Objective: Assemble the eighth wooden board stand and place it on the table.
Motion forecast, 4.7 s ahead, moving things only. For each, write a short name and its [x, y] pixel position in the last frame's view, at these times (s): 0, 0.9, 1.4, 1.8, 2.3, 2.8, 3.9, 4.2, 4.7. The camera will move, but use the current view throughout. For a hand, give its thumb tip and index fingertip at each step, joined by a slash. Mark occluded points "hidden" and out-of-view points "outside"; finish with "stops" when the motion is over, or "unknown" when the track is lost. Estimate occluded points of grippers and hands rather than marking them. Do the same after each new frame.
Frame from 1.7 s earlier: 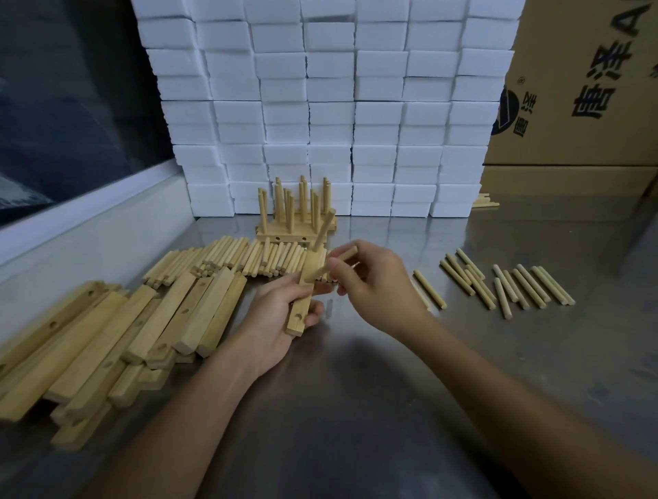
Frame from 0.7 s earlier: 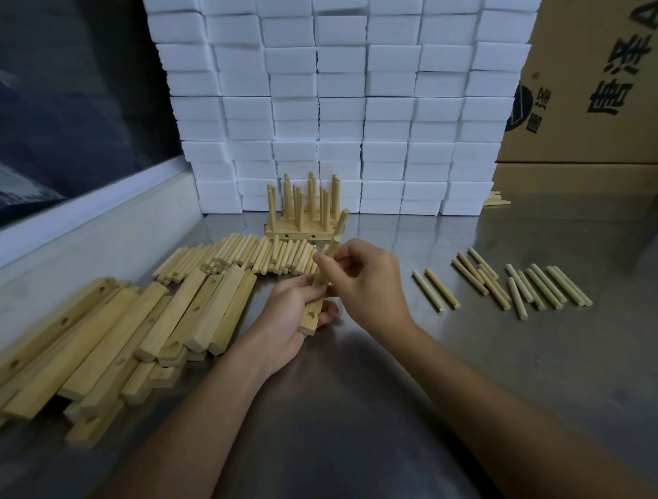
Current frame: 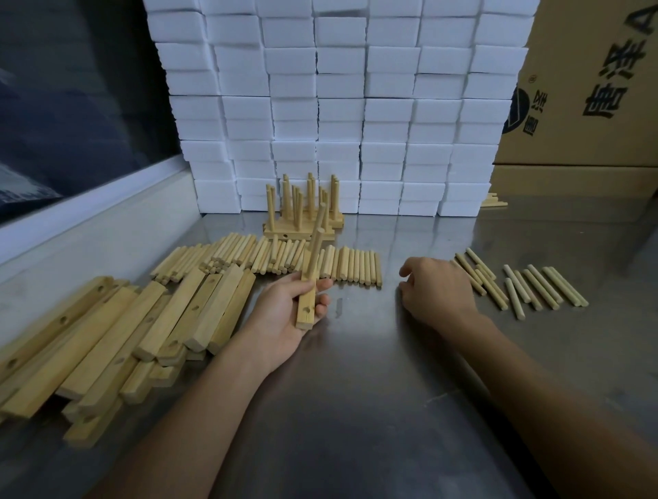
round wooden dowel: hidden [388, 279] [398, 260] [390, 261] [392, 265] [391, 264] [310, 281] [315, 277] [307, 277]
right hand: [401, 278]/[401, 266] [372, 269]/[381, 282] [390, 254]/[391, 253] [385, 255]/[400, 264] [373, 260]/[389, 271] [384, 259]/[383, 255] [298, 284]/[301, 290] [295, 282]/[315, 295] [294, 286]/[297, 292]

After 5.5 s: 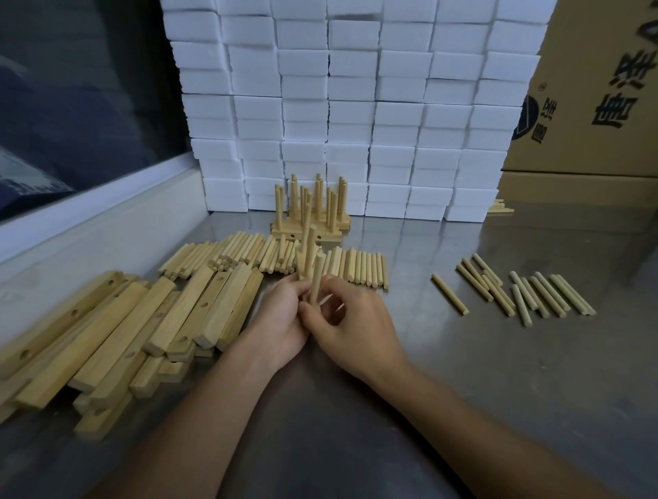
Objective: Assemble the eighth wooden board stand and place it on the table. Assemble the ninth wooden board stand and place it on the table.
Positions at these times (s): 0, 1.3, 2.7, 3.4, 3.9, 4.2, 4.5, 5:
wooden base bar with holes: [306, 288] [364, 236] [296, 236] [302, 240] stops
round wooden dowel: [311, 250] [370, 206] [300, 214] stops
round wooden dowel: [317, 280] [405, 212] [328, 214] stops
wooden base bar with holes: [241, 309] [241, 309] [241, 309] [241, 309] [245, 309] [248, 309] [251, 309] [268, 311]
pale wooden bar: [223, 305] [223, 305] [223, 305] [223, 305] [223, 305] [217, 321] [211, 337] [225, 350]
left hand: [314, 282]/[328, 272] [313, 293]/[315, 291] [314, 287]/[315, 290] [314, 293]/[315, 296] [298, 270]/[291, 271] [256, 291]/[243, 277] [255, 293]/[251, 278] [282, 296]/[269, 282]
right hand: [303, 304]/[311, 303] [397, 238]/[399, 232] [324, 240]/[336, 239] [392, 258]/[389, 258] [411, 278]/[407, 279] [413, 278]/[410, 280] [412, 280]/[409, 281] [379, 294]/[385, 264]

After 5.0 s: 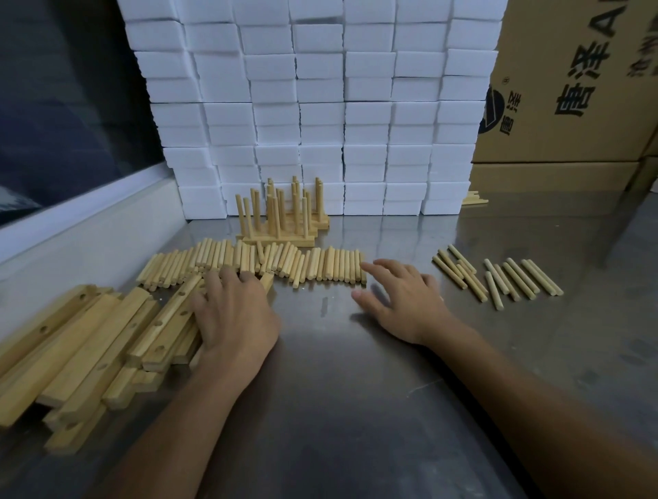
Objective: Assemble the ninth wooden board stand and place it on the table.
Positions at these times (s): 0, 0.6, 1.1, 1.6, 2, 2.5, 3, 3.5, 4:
wooden base bar with holes: [246, 314] [292, 273] [274, 274] [280, 280] [279, 286] [275, 289] [276, 290] [294, 292] [298, 296]
pale wooden bar: [200, 355] [220, 334] stops
round wooden dowel: [363, 269] [378, 280] [383, 262] [381, 261] [387, 272] [404, 255] [388, 261] [391, 259] [343, 263]
left hand: [259, 298]/[246, 285] [301, 270]/[296, 263] [291, 268]/[278, 263] [274, 265]/[291, 272] [275, 263]/[294, 269] [273, 266]/[294, 264] [278, 270]/[294, 264] [302, 278]/[310, 279] [309, 281]/[321, 287]
right hand: [355, 289]/[361, 260] [377, 280]/[390, 289] [390, 273]/[386, 269] [391, 276]/[383, 265] [366, 265]/[387, 281] [387, 252]/[395, 260] [383, 262]/[384, 256] [383, 259]/[388, 259] [353, 274]/[346, 256]

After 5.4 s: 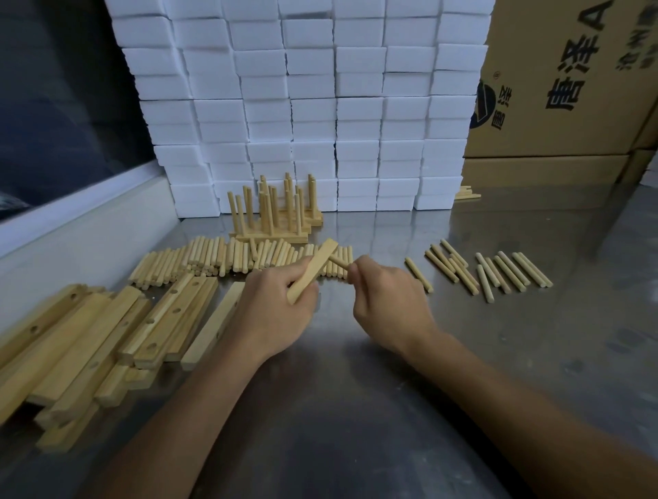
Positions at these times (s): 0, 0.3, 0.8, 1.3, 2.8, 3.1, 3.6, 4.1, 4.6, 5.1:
wooden base bar with holes: [302, 283] [300, 285] [307, 287] [299, 285] [280, 292] [280, 292] [280, 292] [288, 282] [284, 281] [293, 280]
round wooden dowel: [347, 266] [343, 269] [347, 272] [343, 268] [309, 238] [311, 239] [312, 238] [297, 218] [292, 215] [312, 218]
round wooden dowel: [418, 275] [418, 275] [418, 275] [418, 275] [400, 276] [392, 262] [390, 270] [384, 262] [386, 252] [381, 258]
left hand: [313, 278]/[319, 256] [311, 283]/[313, 252] [316, 283]/[317, 257] [308, 283]/[313, 287] [286, 288]/[283, 271] [287, 287]/[281, 270] [286, 286]/[281, 268] [292, 271]/[301, 271] [291, 274]/[300, 270] [297, 280]/[308, 274]
right hand: [350, 267]/[357, 281] [349, 263]/[343, 291] [349, 270]/[356, 293] [357, 259]/[362, 290] [404, 286]/[398, 270] [395, 274]/[394, 261] [371, 258]/[381, 275] [379, 256]/[379, 269] [386, 252]/[382, 258] [379, 259]/[377, 262]

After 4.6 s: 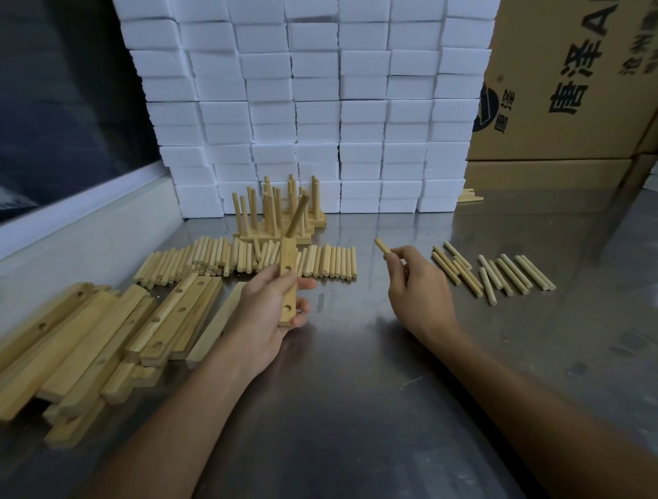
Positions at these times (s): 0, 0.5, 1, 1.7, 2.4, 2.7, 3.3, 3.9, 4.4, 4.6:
wooden base bar with holes: [288, 281] [297, 281] [306, 275] [312, 269] [315, 273] [322, 276] [312, 268] [275, 273] stops
round wooden dowel: [297, 216] [316, 219] [344, 230] [365, 249] [367, 257] [373, 267] [361, 255] [295, 220] stops
round wooden dowel: [390, 253] [384, 260] [338, 281] [334, 281] [330, 281] [337, 286] [328, 279] [293, 250] [302, 251] [297, 249]
round wooden dowel: hidden hidden hidden hidden hidden hidden hidden [348, 259] [361, 276] [367, 283]
round wooden dowel: [354, 263] [354, 263] [354, 263] [354, 263] [354, 263] [354, 263] [354, 263] [354, 263] [386, 258] [436, 260]
left hand: [295, 275]/[304, 270] [301, 281]/[312, 275] [309, 283]/[321, 272] [314, 284]/[331, 275] [313, 287]/[333, 279] [316, 289]/[329, 272] [313, 281]/[324, 268] [280, 275]/[289, 275] stops
right hand: [389, 254]/[386, 260] [383, 261]/[381, 263] [334, 278]/[330, 280] [332, 283]/[340, 288] [337, 288]/[356, 306] [337, 280]/[353, 310] [330, 270]/[334, 301] [324, 293]/[335, 266] [355, 285]/[363, 280] [360, 283]/[373, 290]

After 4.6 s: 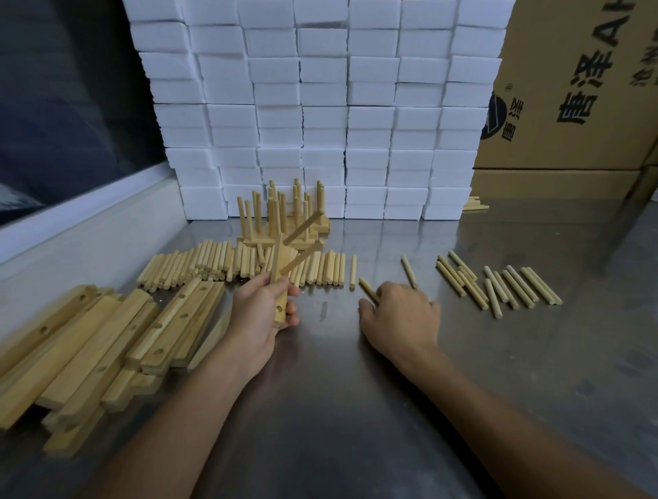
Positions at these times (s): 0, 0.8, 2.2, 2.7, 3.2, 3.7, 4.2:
wooden base bar with holes: [281, 280] [281, 280] [282, 280] [282, 281] [293, 282] [304, 277] [309, 277]
round wooden dowel: [303, 227] [303, 228] [304, 228] [295, 218] [314, 224] [344, 238] [353, 246]
round wooden dowel: [301, 257] [302, 257] [303, 258] [294, 251] [311, 260] [338, 279] [344, 285]
round wooden dowel: [371, 293] [376, 286] [360, 298] [346, 293] [312, 320] [314, 320] hidden
left hand: [286, 281]/[292, 281] [287, 281]/[294, 280] [288, 280]/[295, 278] [294, 280]/[293, 278] [307, 286]/[315, 271] [314, 290]/[311, 268] [313, 291]/[307, 267]
right hand: [364, 293]/[377, 300] [354, 268]/[379, 304] [336, 288]/[353, 304] [342, 292]/[345, 308] [307, 317]/[300, 319] [325, 336]/[327, 328] [315, 331]/[319, 343]

